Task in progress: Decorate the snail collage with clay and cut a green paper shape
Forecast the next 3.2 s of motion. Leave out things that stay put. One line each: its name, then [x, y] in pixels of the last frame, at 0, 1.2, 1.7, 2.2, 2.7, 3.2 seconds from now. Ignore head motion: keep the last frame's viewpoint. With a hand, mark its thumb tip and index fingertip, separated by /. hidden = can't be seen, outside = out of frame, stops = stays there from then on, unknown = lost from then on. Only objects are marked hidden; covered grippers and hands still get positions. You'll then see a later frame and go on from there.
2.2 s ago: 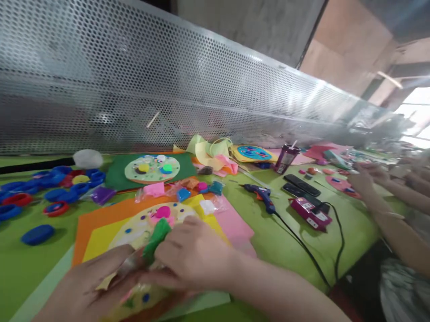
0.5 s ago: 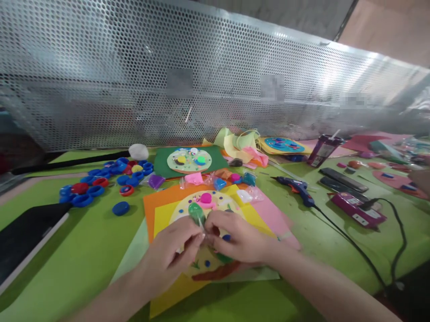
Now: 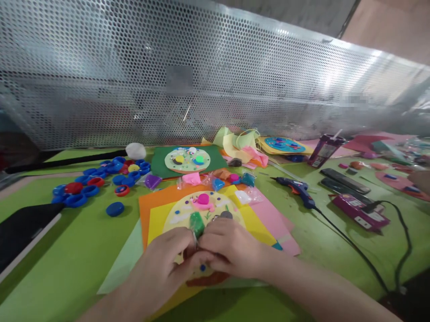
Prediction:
green clay in a clear plastic bag: [197, 224] [211, 226] [209, 229] [208, 223] [208, 225] [207, 228]
left hand: [204, 248]/[186, 263] [193, 227]/[188, 202] [192, 224]/[167, 182] [193, 216]/[167, 181] [196, 226]/[182, 186] [194, 227]/[182, 191]
right hand: [204, 250]/[213, 261] [211, 237]/[209, 219] [205, 241]/[205, 221] [205, 233]/[205, 215] [205, 236]/[204, 220] [204, 239]/[201, 219]

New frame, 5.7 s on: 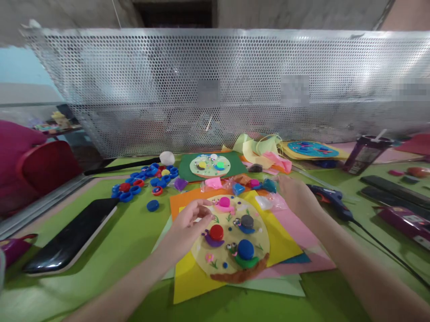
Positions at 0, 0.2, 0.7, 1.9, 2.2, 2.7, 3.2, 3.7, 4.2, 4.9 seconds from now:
left hand: [212, 212]/[212, 207] [213, 216]/[212, 208] [215, 221]/[214, 211] [226, 241]/[237, 217] [233, 253]/[251, 225] [235, 260]/[243, 218] [236, 265]/[243, 222] [245, 276]/[256, 231] [233, 261]/[244, 225] [242, 270]/[251, 229]
right hand: [272, 184]/[273, 183] [276, 185]/[272, 189] [268, 194]/[264, 192] [225, 243]/[235, 244] [228, 238]/[238, 240] [225, 234]/[232, 237] [232, 228]/[234, 237] [227, 236]/[235, 250] [233, 230]/[240, 237] [229, 234]/[240, 245]

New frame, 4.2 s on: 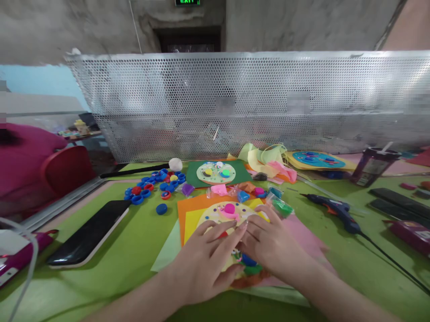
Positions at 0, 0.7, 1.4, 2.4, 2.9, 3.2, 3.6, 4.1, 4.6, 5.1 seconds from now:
left hand: [238, 263]/[249, 228] [246, 273]/[255, 232] [239, 264]/[248, 227] [257, 290]/[268, 247] [244, 271]/[251, 227] [250, 280]/[258, 233] [252, 280]/[262, 236] [252, 279]/[261, 234] [258, 280]/[266, 238] [250, 271]/[258, 229]
right hand: [238, 234]/[245, 242] [234, 238]/[244, 250] [234, 236]/[241, 238] [236, 254]/[245, 259] [230, 244]/[244, 245] [229, 246]/[241, 248] [231, 245]/[242, 247] [234, 243]/[242, 246] [234, 246]/[243, 248] [234, 244]/[246, 248]

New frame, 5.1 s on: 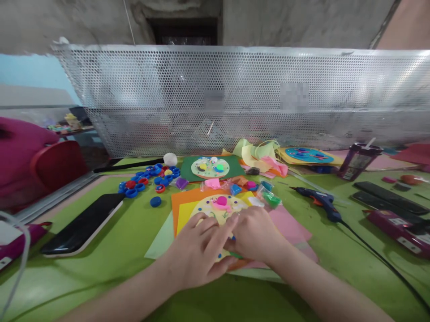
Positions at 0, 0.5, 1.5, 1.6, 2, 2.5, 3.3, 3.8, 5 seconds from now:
tiny piece of green clay: hidden hidden [227, 227] [226, 226] [226, 229] [225, 227] [224, 222] [224, 221] [247, 231]
left hand: [234, 254]/[242, 215] [236, 256]/[243, 217] [223, 233]/[224, 216] [223, 232]/[222, 210] [224, 230]/[209, 194] [221, 225]/[211, 197] [223, 227]/[214, 200] [226, 226]/[215, 197] [204, 199]/[208, 195]
right hand: [222, 232]/[234, 236] [220, 231]/[236, 236] [230, 230]/[238, 238] [229, 228]/[240, 238] [230, 229]/[242, 240] [229, 225]/[222, 215] [229, 225]/[226, 225] [232, 222]/[228, 225] [256, 233]/[257, 243]

